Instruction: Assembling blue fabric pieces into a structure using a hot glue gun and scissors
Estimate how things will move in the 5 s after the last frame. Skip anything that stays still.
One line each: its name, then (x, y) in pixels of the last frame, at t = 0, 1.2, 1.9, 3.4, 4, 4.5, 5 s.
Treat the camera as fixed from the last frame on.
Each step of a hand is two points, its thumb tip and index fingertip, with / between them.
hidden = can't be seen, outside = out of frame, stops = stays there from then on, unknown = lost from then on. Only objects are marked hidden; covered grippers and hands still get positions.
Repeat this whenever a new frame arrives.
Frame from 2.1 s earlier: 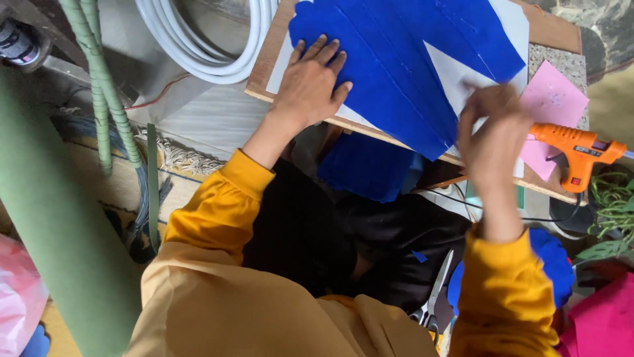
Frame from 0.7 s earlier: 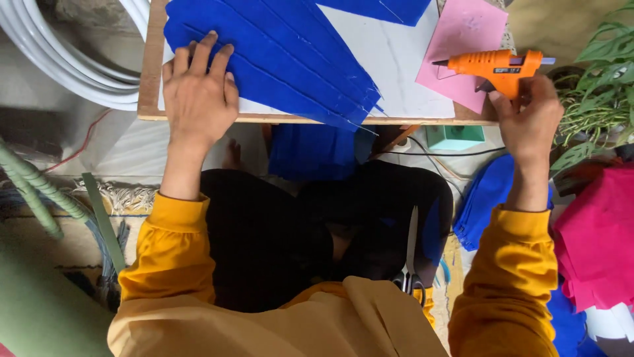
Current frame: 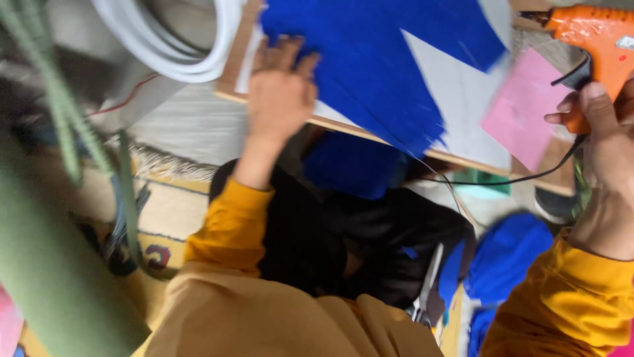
orange hot glue gun: (599, 42) outside outside (561, 140) (550, 149) stops
left hand: (304, 78)/(311, 52) (291, 84)/(290, 64) (291, 84)/(291, 62) (298, 80)/(310, 57) (301, 80)/(313, 58) (298, 81)/(309, 57) (294, 82)/(283, 47)
right hand: (590, 88)/(592, 71) (331, 34)/(335, 13) (333, 28)/(341, 8) (549, 167)/(558, 146) (575, 176)/(595, 153) (423, 171)/(432, 151) (406, 149)/(397, 127)

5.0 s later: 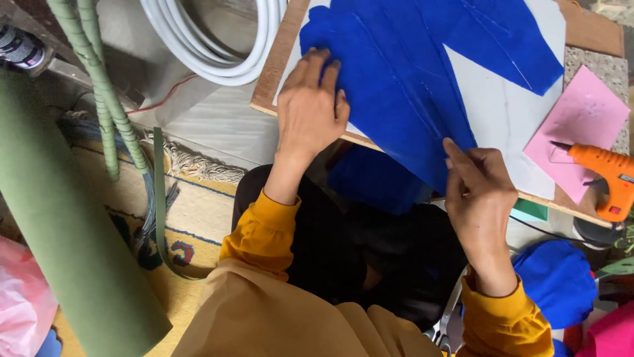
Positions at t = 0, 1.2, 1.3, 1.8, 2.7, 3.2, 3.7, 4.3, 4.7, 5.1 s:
large blue fabric petal with wire ribs: (394, 79) (394, 79) (394, 79) (394, 79) (408, 99) stops
left hand: (339, 91)/(331, 56) (342, 97)/(342, 55) (342, 96)/(342, 56) (344, 93)/(343, 57) (352, 78)/(347, 50) (388, 85)/(351, 39) (387, 87)/(345, 43) stops
right hand: (454, 166)/(447, 143) (437, 171)/(422, 151) (437, 171)/(421, 151) (443, 166)/(431, 148) (471, 182)/(472, 173) (469, 187)/(467, 175) (507, 200)/(507, 188) (478, 182)/(480, 171) (469, 184)/(469, 175) (472, 183)/(472, 174)

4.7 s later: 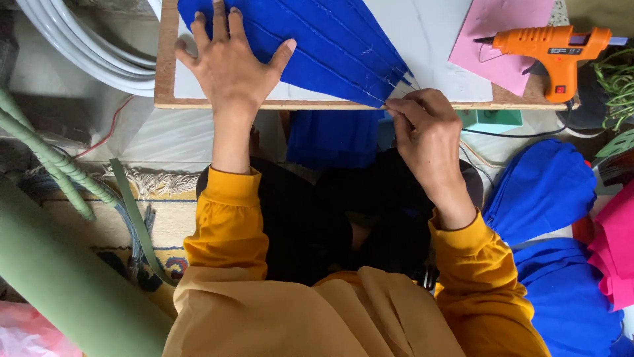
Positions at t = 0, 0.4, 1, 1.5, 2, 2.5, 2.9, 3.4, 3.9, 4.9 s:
orange hot glue gun: (557, 50) (557, 50) (557, 50) (557, 50) (554, 58) (585, 43) (618, 26) (594, 55) (534, 80) (547, 103)
large blue fabric petal with wire ribs: (315, 40) (315, 40) (315, 40) (315, 40) (314, 52) (307, 56) (307, 56) (289, 68) (295, 74) (295, 74)
left hand: (294, 40)/(232, 10) (291, 42)/(232, 14) (290, 43)/(234, 11) (290, 51)/(240, 19) (297, 60)/(238, 12) (342, 137)/(358, 135) (336, 132)/(345, 126) (320, 137)/(330, 140) (356, 173)/(364, 147) (392, 184)/(406, 179)
right hand: (395, 112)/(389, 103) (397, 110)/(391, 101) (407, 119)/(414, 101) (558, 92)/(582, 79) (542, 89)/(568, 78) (564, 68)/(577, 60) (610, 64)/(612, 41) (581, 89)/(586, 71) (510, 107)/(516, 94) (525, 133)/(523, 112)

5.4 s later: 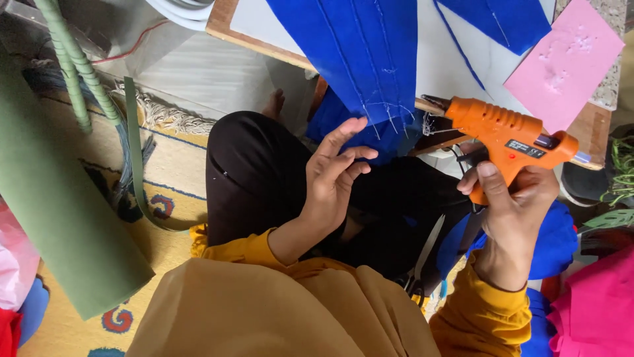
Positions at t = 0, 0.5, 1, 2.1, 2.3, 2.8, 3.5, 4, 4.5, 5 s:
orange hot glue gun: (508, 139) (464, 122) (422, 112) (407, 112) (407, 115) (404, 115) (412, 113) (408, 113) (401, 123) (401, 121)
large blue fabric petal with wire ribs: (357, 45) (357, 41) (349, 39) (346, 42) (347, 43) (344, 41) stops
left hand: (349, 157)/(356, 123) (369, 135)/(372, 112) (355, 133)/(356, 118) (341, 131)/(346, 122) (340, 131)/(346, 122) (338, 131)/(348, 123) (340, 134)/(347, 130) (337, 131)/(347, 132) (340, 131)/(343, 134) (341, 134)/(342, 138)
right hand: (486, 164)/(498, 143) (447, 149)/(456, 130) (413, 138)/(421, 118) (401, 136)/(408, 125) (401, 139)/(413, 122) (402, 138)/(417, 117) (406, 138)/(419, 121) (404, 139)/(408, 132) (402, 141)/(420, 123) (400, 142)/(420, 121)

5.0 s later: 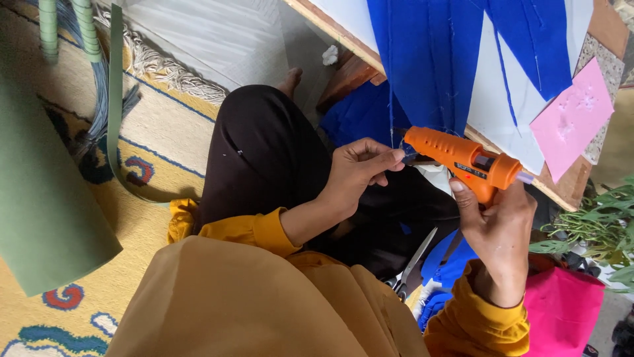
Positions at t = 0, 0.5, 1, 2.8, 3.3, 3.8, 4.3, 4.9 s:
orange hot glue gun: (466, 163) (463, 163) (464, 165) (561, 189) hidden hidden hidden hidden
large blue fabric petal with wire ribs: (428, 58) (425, 57) (425, 56) (432, 122) hidden hidden hidden (482, 152)
black-handled scissors: (405, 274) (405, 274) (405, 274) (405, 274) (405, 274) (405, 274) (418, 289) (469, 350)
left hand: (397, 158)/(393, 160) (397, 158)/(393, 160) (395, 155)/(398, 155) (378, 193)/(384, 187) (388, 201)/(404, 194) (377, 222)/(392, 212) (423, 256)/(426, 251) (441, 287)/(448, 282)
right hand: (455, 181)/(483, 166) (456, 181)/(482, 171) (457, 181)/(483, 174) (546, 192)/(561, 183) unknown

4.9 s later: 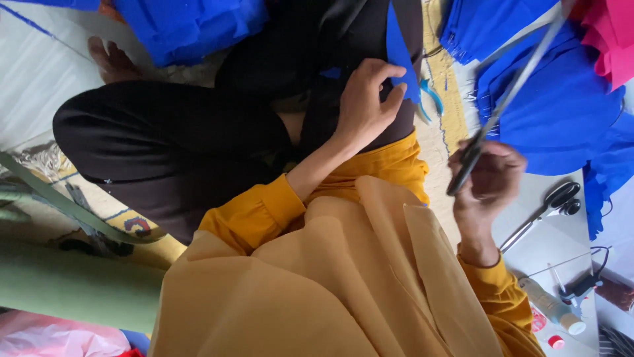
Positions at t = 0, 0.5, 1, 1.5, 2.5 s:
black-handled scissors: (490, 124) (393, 152) (384, 133) (386, 128) (391, 128)
narrow blue fabric scrap: (399, 55) (356, 25) (364, 38) (365, 36) (383, 51)
left hand: (402, 90)/(401, 78) (357, 59)/(348, 36) (362, 80)/(354, 55) (362, 80)/(354, 54) (376, 94)/(375, 60)
right hand: (454, 166)/(493, 148) (397, 217)/(390, 161) (377, 194)/(379, 137) (373, 183)/(383, 139) (381, 174)/(388, 141)

